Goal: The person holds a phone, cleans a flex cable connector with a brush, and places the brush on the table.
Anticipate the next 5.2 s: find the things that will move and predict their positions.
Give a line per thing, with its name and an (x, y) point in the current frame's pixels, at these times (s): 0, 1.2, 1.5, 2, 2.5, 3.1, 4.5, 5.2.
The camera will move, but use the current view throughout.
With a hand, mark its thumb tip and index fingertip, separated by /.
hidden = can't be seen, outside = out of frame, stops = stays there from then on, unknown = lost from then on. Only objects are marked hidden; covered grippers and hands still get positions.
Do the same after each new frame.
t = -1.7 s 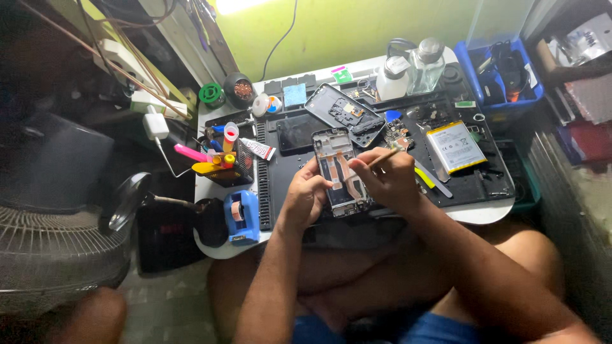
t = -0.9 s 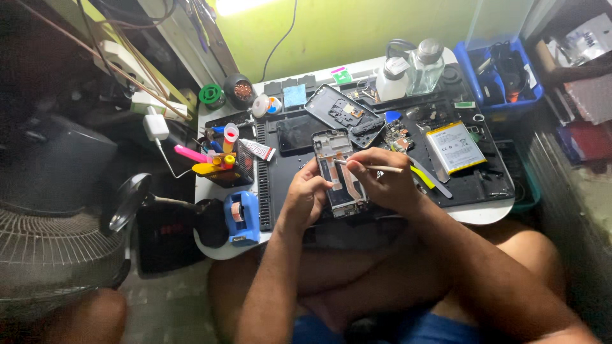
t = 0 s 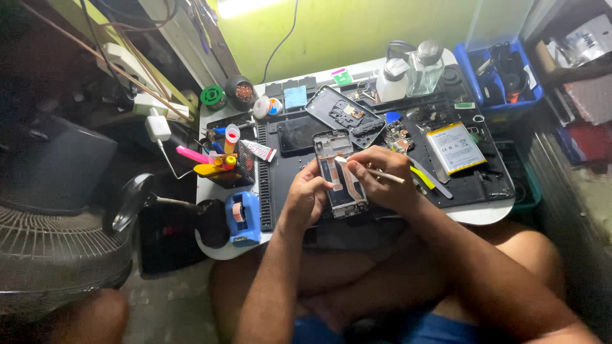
small wooden-handled brush: (370, 170) (366, 176) (367, 179) (366, 177) (365, 180) (364, 181) (367, 175) (366, 175)
right hand: (349, 160)/(347, 164) (343, 167)/(343, 161) (344, 171)/(342, 168) (342, 169)/(343, 168) (340, 173)/(340, 170) (340, 173)/(340, 171) (347, 164)/(347, 161) (347, 165)/(347, 161)

